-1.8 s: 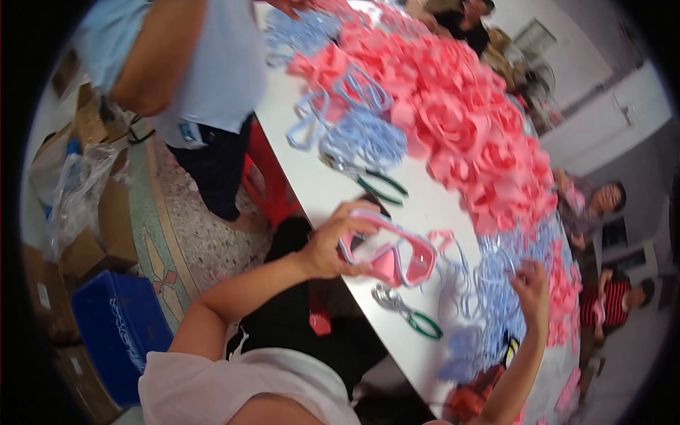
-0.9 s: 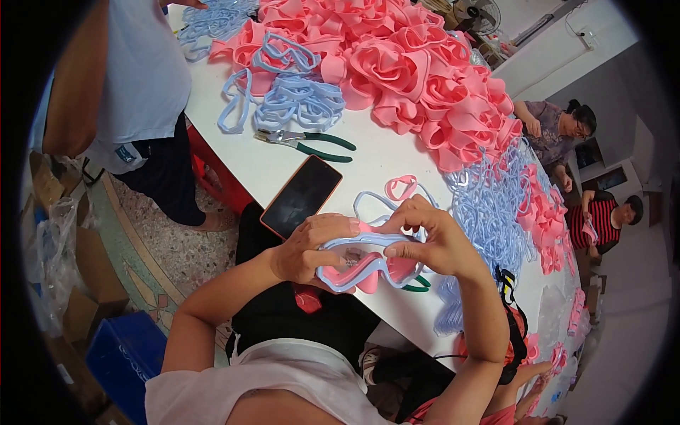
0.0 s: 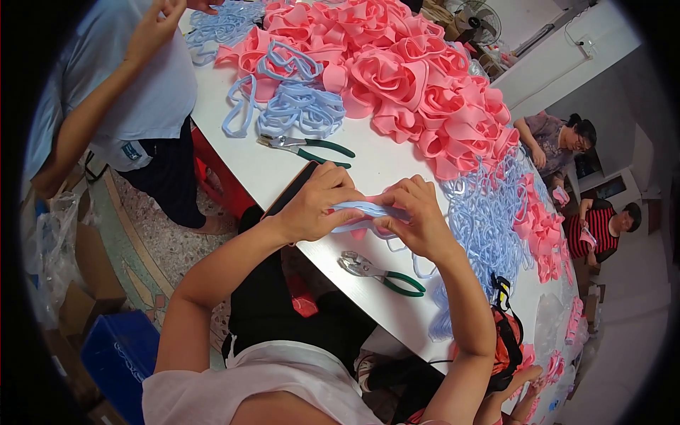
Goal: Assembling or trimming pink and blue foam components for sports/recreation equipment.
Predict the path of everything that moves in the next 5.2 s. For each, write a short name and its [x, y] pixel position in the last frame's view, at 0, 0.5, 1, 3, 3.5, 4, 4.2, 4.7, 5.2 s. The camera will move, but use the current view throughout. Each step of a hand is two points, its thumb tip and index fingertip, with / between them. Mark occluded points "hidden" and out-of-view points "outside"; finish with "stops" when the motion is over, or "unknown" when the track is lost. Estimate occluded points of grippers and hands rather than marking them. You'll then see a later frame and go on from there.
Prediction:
pink and blue diving mask: [367, 216] [342, 188] [325, 182] [322, 126] [369, 196] [379, 197] [377, 184] [379, 221] [386, 222]
left hand: [358, 217]/[364, 202] [327, 192]/[331, 176] [307, 187]/[309, 169] [286, 123]/[293, 123] [350, 191]/[352, 174] [378, 178]/[373, 172] [360, 166]/[354, 164] [382, 207]/[387, 183] [381, 186]/[382, 172]
right hand: [377, 224]/[381, 207] [388, 253]/[395, 219] [410, 282]/[411, 273] [383, 272]/[401, 249] [404, 184]/[403, 169] [394, 177]/[398, 161] [404, 181]/[411, 166] [398, 206]/[401, 194] [394, 191]/[398, 178]

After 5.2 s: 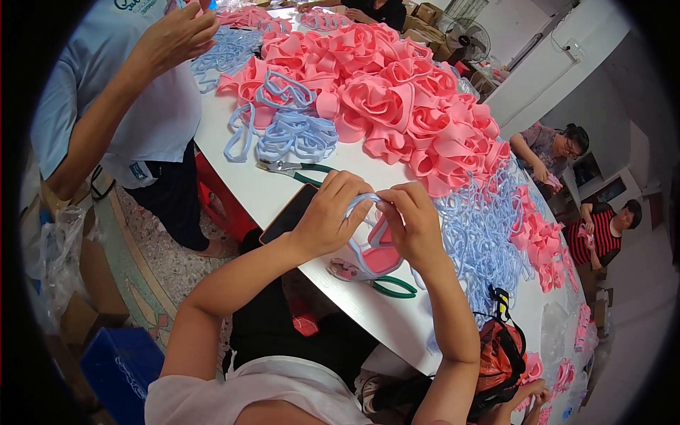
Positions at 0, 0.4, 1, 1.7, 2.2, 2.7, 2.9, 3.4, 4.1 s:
pink and blue diving mask: [374, 236] [373, 231] [363, 241] [334, 225] [300, 239] [310, 256] [315, 259] [330, 231] [358, 252]
green-handled pliers: [373, 280] [373, 280] [373, 280] [375, 282] [402, 236] [377, 225] [381, 226] [385, 283] [384, 284]
left hand: [368, 203]/[368, 190] [366, 192]/[366, 188] [357, 202]/[358, 198] [320, 174]/[321, 172] [308, 194]/[309, 189] [335, 221]/[337, 216] [339, 224]/[341, 218] [319, 184]/[324, 182] [354, 218]/[359, 216]
right hand: [380, 207]/[382, 194] [372, 192]/[378, 189] [368, 205]/[371, 198] [391, 296]/[392, 278] [437, 252]/[421, 234] [420, 216]/[417, 207] [422, 221]/[413, 211] [384, 293]/[397, 279] [369, 242]/[374, 213]

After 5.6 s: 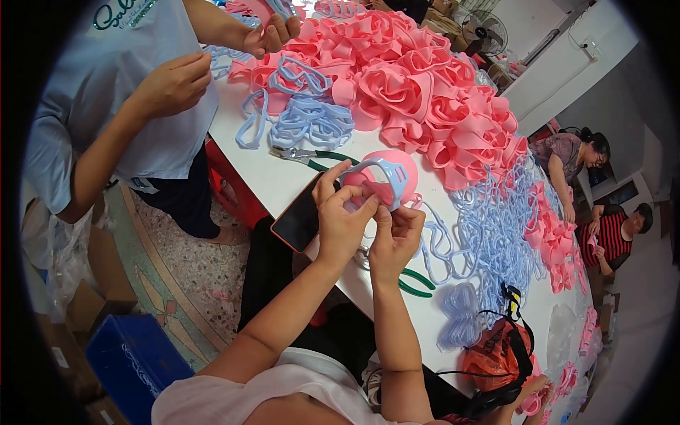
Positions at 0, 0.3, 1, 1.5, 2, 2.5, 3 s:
pink and blue diving mask: [380, 183] [386, 183] [396, 188] [396, 188] [378, 206] [366, 236] [358, 249]
left hand: [379, 200]/[370, 196] [384, 197]/[380, 193] [395, 209]/[386, 203] [388, 207]/[381, 202] [370, 205]/[359, 167] [363, 204]/[363, 181] [363, 212]/[369, 195]
right hand: [382, 207]/[392, 210] [384, 206]/[392, 207] [401, 216]/[412, 212] [389, 221]/[405, 215] [400, 223]/[408, 215] [392, 207]/[387, 204] [384, 221]/[381, 214]

